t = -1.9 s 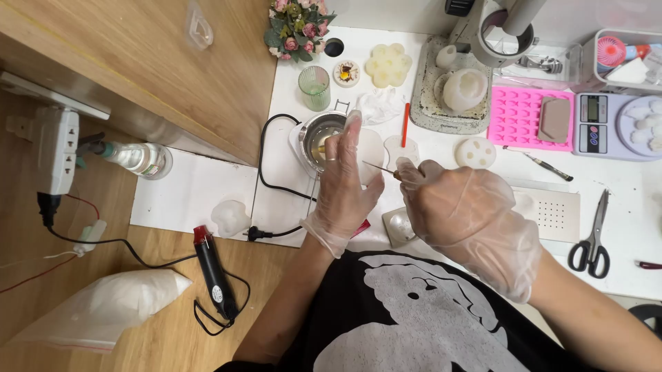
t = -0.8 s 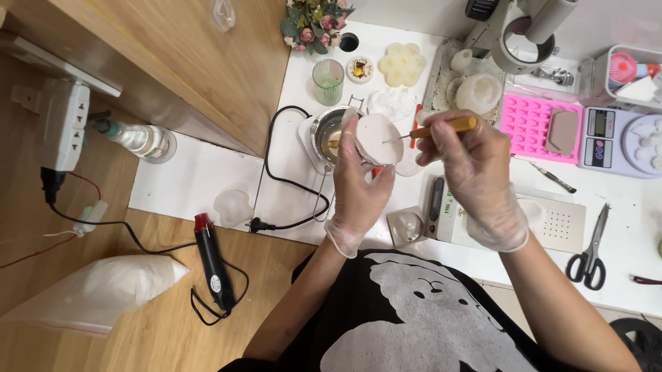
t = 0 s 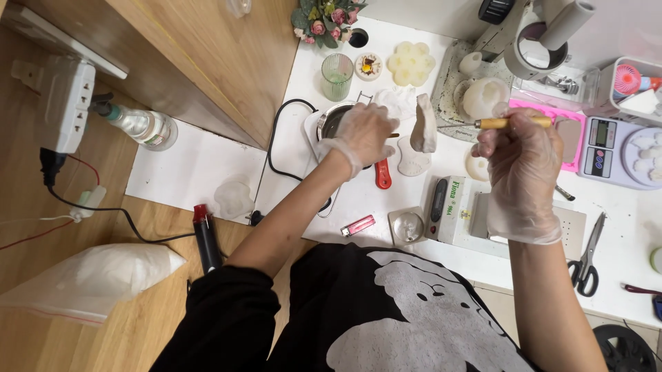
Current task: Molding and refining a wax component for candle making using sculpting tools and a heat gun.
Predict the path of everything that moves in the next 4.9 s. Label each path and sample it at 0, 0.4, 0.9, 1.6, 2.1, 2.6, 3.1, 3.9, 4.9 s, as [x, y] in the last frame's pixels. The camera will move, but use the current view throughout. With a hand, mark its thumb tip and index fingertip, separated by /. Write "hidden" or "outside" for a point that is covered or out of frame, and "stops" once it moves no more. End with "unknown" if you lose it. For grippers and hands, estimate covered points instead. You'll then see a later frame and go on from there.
white wax dish: [424, 123] [439, 119] [370, 120] [345, 133] [340, 137] [341, 139] [341, 138] [350, 126] [349, 120]
wooden-handled awl: [496, 123] [502, 125] [417, 115] [375, 128] [362, 136] [360, 138] [359, 137] [391, 121] [396, 112]
gold spoon: [391, 135] [369, 131] [337, 124] hidden hidden hidden hidden hidden [309, 133]
left hand: [392, 152]/[386, 133] [380, 128]/[383, 132] [333, 119]/[327, 121] [322, 129]/[316, 136] [322, 130]/[317, 137] [323, 130]/[317, 139] [322, 129]/[317, 139] [311, 123]/[307, 130] [310, 129]/[305, 133]
right hand: [522, 114]/[510, 117] [526, 117]/[515, 122] [431, 106]/[421, 109] [369, 124]/[371, 126] [352, 138]/[356, 131] [351, 141]/[355, 133] [350, 140]/[353, 133] [393, 114]/[392, 119] [406, 100]/[403, 104]

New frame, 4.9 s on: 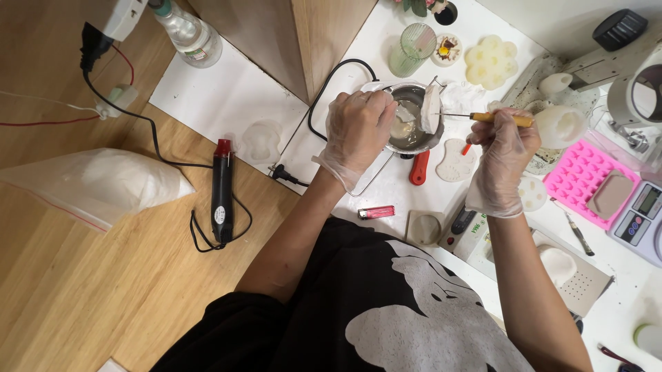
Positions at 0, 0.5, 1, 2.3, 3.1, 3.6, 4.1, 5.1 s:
white wax dish: [430, 109] [434, 109] [426, 115] [455, 102] [465, 104] [429, 114] [425, 114] [409, 123]
wooden-handled awl: [487, 118] [488, 118] [475, 123] [472, 126] [481, 127] [472, 130] [469, 126] [437, 128]
gold spoon: [396, 111] [400, 107] [401, 105] [401, 101] [404, 100] [406, 101] [405, 102] [401, 105]
right hand: [506, 110]/[499, 112] [508, 115]/[501, 115] [490, 115]/[485, 117] [478, 127]/[478, 127] [487, 124]/[486, 127] [490, 128]/[481, 126] [483, 122]/[480, 123] [428, 124]/[433, 124]

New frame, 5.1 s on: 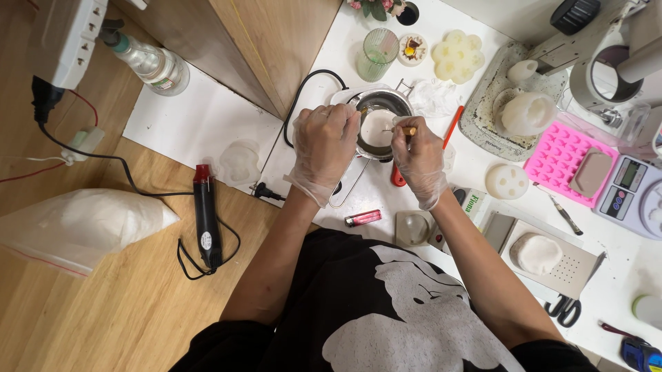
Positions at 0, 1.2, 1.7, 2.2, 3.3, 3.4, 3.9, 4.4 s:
white wax dish: [378, 128] [374, 130] [377, 129] [379, 128] [377, 129] [377, 129] [381, 126] [404, 116]
wooden-handled awl: [405, 130] [397, 133] [397, 138] [392, 144] [390, 137] [392, 137] [424, 130] [441, 128]
right hand: [396, 127]/[401, 126] [388, 132]/[392, 125] [388, 135]/[392, 130] [384, 143]/[388, 136] [382, 137]/[388, 130] [383, 137]/[389, 131] [428, 124]/[427, 128] [455, 123]/[450, 128]

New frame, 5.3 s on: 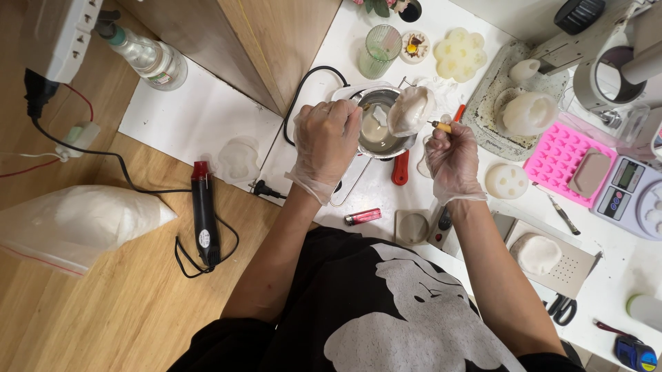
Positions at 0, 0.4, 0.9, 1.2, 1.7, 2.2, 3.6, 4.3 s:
white wax dish: [411, 111] [410, 111] [405, 115] [405, 115] [400, 119] [393, 122] [377, 129] [375, 128]
wooden-handled awl: [442, 126] [443, 126] [439, 130] [439, 128] [440, 127] [440, 126] [399, 131] [392, 128]
right hand: [452, 125]/[449, 124] [454, 124]/[452, 124] [447, 127]/[445, 128] [448, 127]/[445, 127] [457, 124]/[451, 124] [453, 119]/[446, 123] [390, 131]/[395, 127] [384, 130]/[390, 124]

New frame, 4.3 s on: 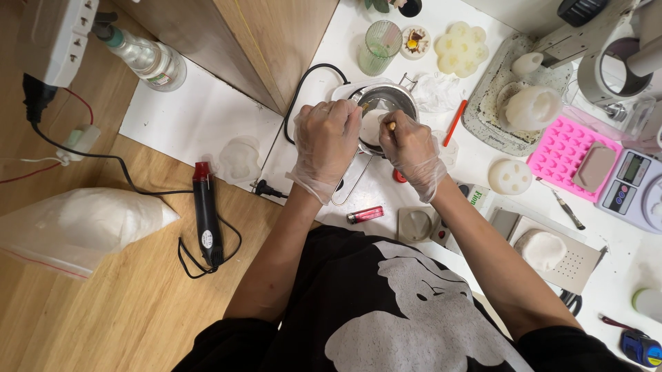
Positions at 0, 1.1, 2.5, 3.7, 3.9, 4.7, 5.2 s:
white wax dish: [373, 126] [394, 115] [401, 114] [403, 105] [400, 105] [400, 105] [434, 113]
wooden-handled awl: [391, 126] [450, 109] [455, 105] [461, 99] [458, 98] [442, 119] [449, 141]
gold spoon: [366, 106] [366, 115] [363, 123] stops
left hand: [359, 109]/[352, 116] [358, 110]/[353, 115] [327, 127]/[313, 110] [300, 136]/[294, 126] [297, 135]/[293, 126] [311, 137]/[307, 129] [356, 146]/[361, 140]
right hand: [383, 128]/[389, 122] [455, 97]/[457, 101] [462, 92]/[464, 95] [473, 90]/[471, 92] [477, 84]/[474, 89] [457, 113]/[454, 116] [451, 140]/[448, 140]

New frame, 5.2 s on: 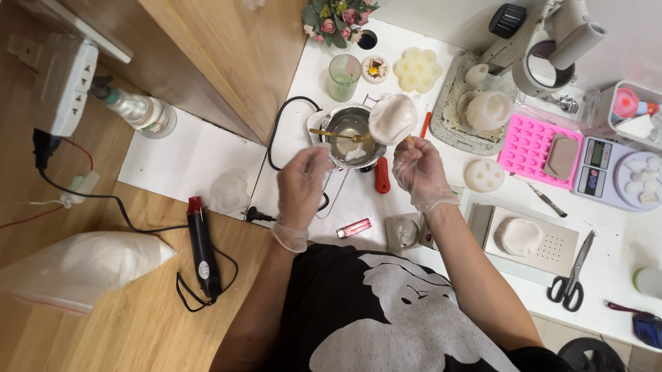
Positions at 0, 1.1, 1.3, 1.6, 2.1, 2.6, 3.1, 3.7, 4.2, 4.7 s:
white wax dish: [392, 119] [547, 212] [544, 213] [480, 172] [361, 140] [351, 145] [350, 145] [374, 119] stops
wooden-handled awl: [410, 141] hidden hidden hidden [406, 137] [385, 139] [384, 136] [412, 126] [410, 128] [400, 140]
left hand: [323, 154]/[328, 149] [422, 187]/[433, 197] [416, 187]/[431, 196] [380, 170]/[394, 173] [274, 157]/[289, 155] [265, 155]/[282, 154] [264, 154]/[281, 153] [263, 153]/[280, 152] [265, 151]/[281, 148] [272, 151]/[287, 151]
right hand: [412, 140]/[409, 139] [548, 202]/[521, 188] [543, 198]/[521, 189] [509, 175]/[491, 164] [417, 130]/[411, 131] [378, 136]/[377, 138] [377, 133]/[376, 135] [422, 122]/[417, 121] [420, 123]/[417, 123] [407, 140]/[405, 141]

